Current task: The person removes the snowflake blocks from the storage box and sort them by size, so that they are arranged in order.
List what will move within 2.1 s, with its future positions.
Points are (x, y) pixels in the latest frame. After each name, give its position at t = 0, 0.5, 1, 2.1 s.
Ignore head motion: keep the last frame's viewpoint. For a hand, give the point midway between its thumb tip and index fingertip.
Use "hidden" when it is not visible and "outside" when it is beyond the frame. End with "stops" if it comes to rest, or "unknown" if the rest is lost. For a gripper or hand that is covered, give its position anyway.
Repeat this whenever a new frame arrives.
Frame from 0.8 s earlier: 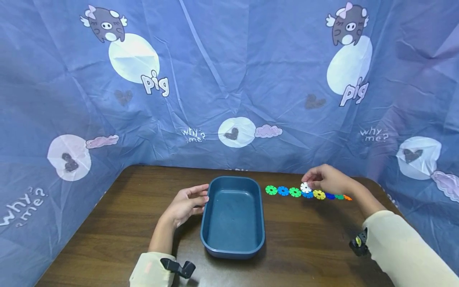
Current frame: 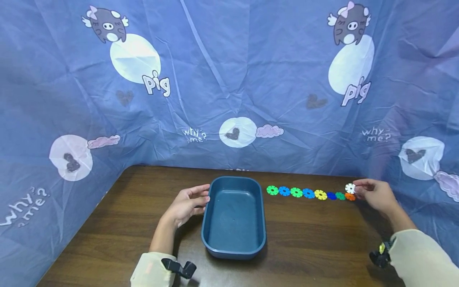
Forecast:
white snowflake block: (350, 188) (360, 195) stops
right hand: (345, 184) (355, 194) stops

